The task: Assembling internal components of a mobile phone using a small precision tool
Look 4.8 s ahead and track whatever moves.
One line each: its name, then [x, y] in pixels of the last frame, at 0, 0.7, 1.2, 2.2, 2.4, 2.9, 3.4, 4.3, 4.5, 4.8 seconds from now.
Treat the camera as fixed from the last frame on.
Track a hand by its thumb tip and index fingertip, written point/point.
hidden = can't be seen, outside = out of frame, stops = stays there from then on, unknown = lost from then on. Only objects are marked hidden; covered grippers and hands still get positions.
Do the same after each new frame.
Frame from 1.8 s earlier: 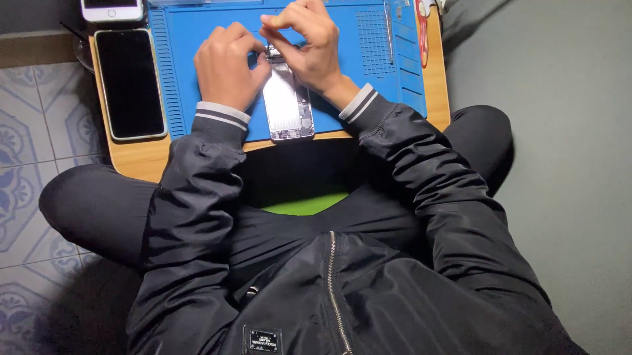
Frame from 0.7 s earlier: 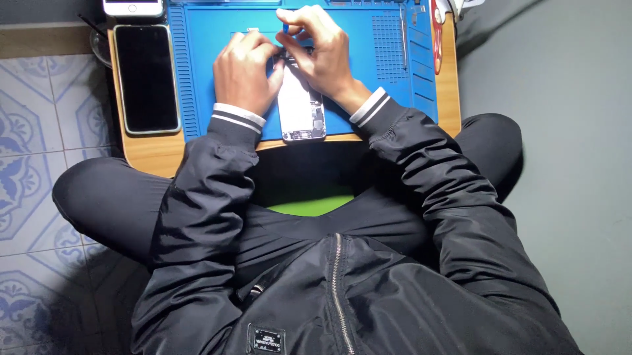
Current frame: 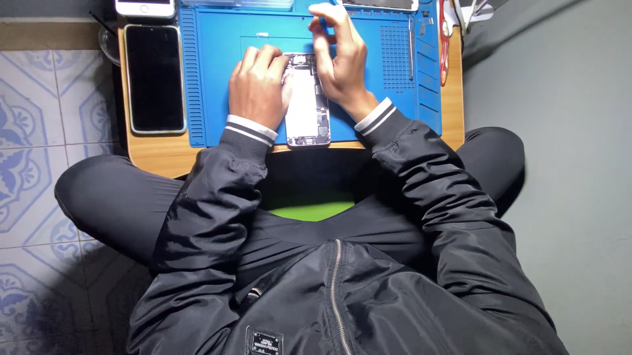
blue precision screwdriver: [324, 24] [311, 69] [311, 73] [310, 68] [308, 69] [308, 72] [308, 72] hidden hidden hidden
left hand: [284, 72]/[285, 59] [284, 85]/[283, 65] [283, 87]/[283, 67] [282, 87]/[283, 67] [282, 91]/[282, 63] [280, 87]/[279, 60] [279, 85]/[279, 61] [287, 93]/[286, 63] stops
right hand: [315, 32]/[309, 9] [303, 67]/[299, 57] [304, 74]/[298, 58] [303, 68]/[295, 56] [303, 70]/[295, 58] [302, 72]/[294, 58] [301, 73]/[293, 60] outside outside outside

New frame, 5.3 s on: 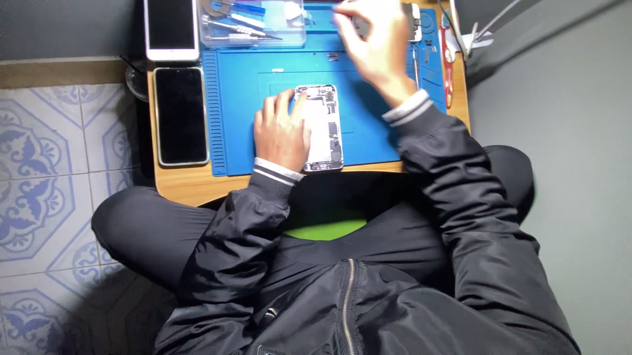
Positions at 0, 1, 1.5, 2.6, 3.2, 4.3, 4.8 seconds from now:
opened phone chassis: [319, 127] [320, 127] [318, 123] [298, 115] stops
metal tweezers: [416, 69] [415, 69] [423, 64] [385, 62] [282, 39] stops
left hand: [303, 126]/[303, 92] [303, 114]/[305, 89] [334, 137]/[319, 92] [311, 135]/[311, 115] stops
right hand: [335, 18]/[337, 10] [421, 74]/[424, 81] [421, 62]/[423, 58] [364, 66]/[365, 64] [268, 46]/[269, 43] [271, 43]/[274, 43] [272, 43]/[273, 42]

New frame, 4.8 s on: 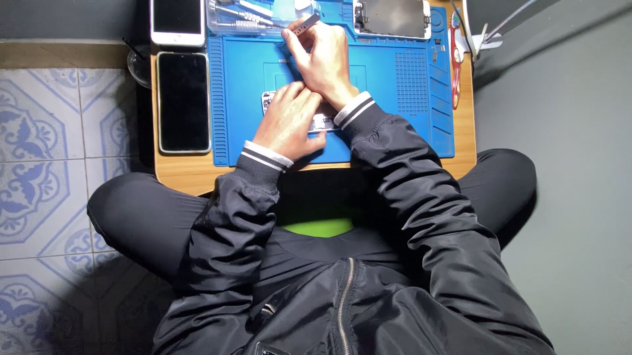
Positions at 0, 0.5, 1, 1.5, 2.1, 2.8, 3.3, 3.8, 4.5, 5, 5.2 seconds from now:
metal tweezers: [301, 30] [327, 51] [372, 104] [369, 107] [366, 108] [374, 99] [370, 101] [370, 101] [370, 102] [396, 85] [424, 72]
left hand: [321, 129]/[319, 105] [321, 130]/[328, 101] [340, 131]/[337, 99] [339, 129]/[338, 96] [341, 122]/[338, 91] stops
right hand: [286, 33]/[287, 33] [314, 52]/[317, 53] [359, 95]/[361, 101] [358, 98]/[361, 105] [356, 101]/[359, 104] [358, 98]/[361, 94] [359, 100]/[358, 96] [358, 101]/[358, 97] [358, 101]/[358, 97] [381, 80]/[381, 76] [417, 69]/[415, 57]

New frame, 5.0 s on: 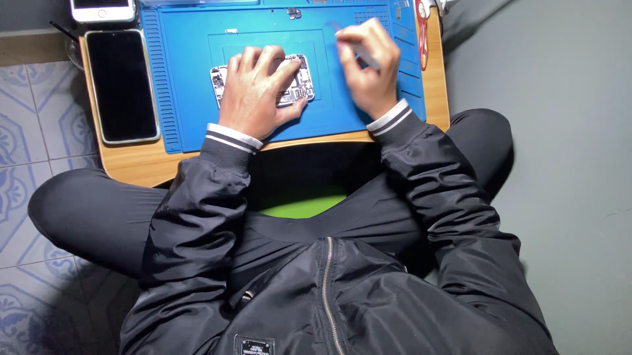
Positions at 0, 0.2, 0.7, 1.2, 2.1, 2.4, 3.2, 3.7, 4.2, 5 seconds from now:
metal tweezers: [354, 47] [383, 30] [380, 29] [380, 27] [380, 25] [374, 25] stops
left hand: [302, 95]/[295, 63] [302, 95]/[295, 62] [300, 94]/[296, 61] [301, 92]/[291, 63] [301, 93]/[291, 53] [301, 92]/[289, 55] [294, 93]/[278, 66] [290, 97]/[275, 62] [291, 87]/[283, 49] [302, 97]/[289, 56]
right hand: [340, 44]/[338, 39] [379, 28]/[374, 14] [381, 33]/[379, 16] [385, 34]/[378, 13] [379, 38]/[376, 17] [377, 36]/[372, 18] unknown

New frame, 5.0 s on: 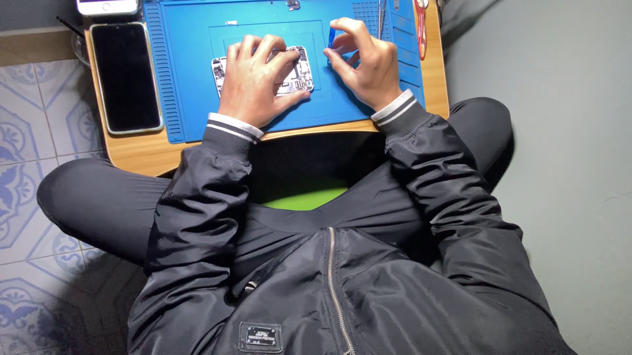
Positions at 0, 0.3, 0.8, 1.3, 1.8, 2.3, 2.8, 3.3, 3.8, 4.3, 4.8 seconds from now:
blue precision screwdriver: [331, 41] [331, 40] [317, 21] [314, 23] [315, 25] [312, 27] [308, 26] stops
right hand: [327, 49]/[334, 19] [331, 49]/[338, 15] [310, 32]/outside [307, 36]/[325, 2] [308, 37]/[325, 4] [306, 39]/[320, 8] [299, 29]/[304, 15] [301, 26]/[302, 13] [302, 25]/[299, 11] stops

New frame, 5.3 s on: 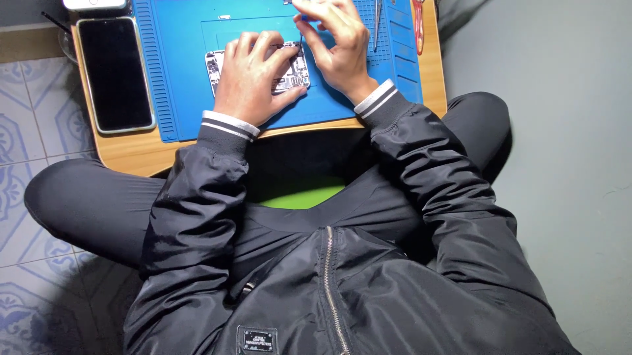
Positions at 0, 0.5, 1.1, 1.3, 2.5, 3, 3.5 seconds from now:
right hand: [295, 25]/[294, 4] [295, 29]/[299, 6] [293, 32]/[297, 8] [293, 32]/[300, 11] [293, 31]/[303, 8] [294, 30]/[302, 9] [307, 13]/[314, 8]

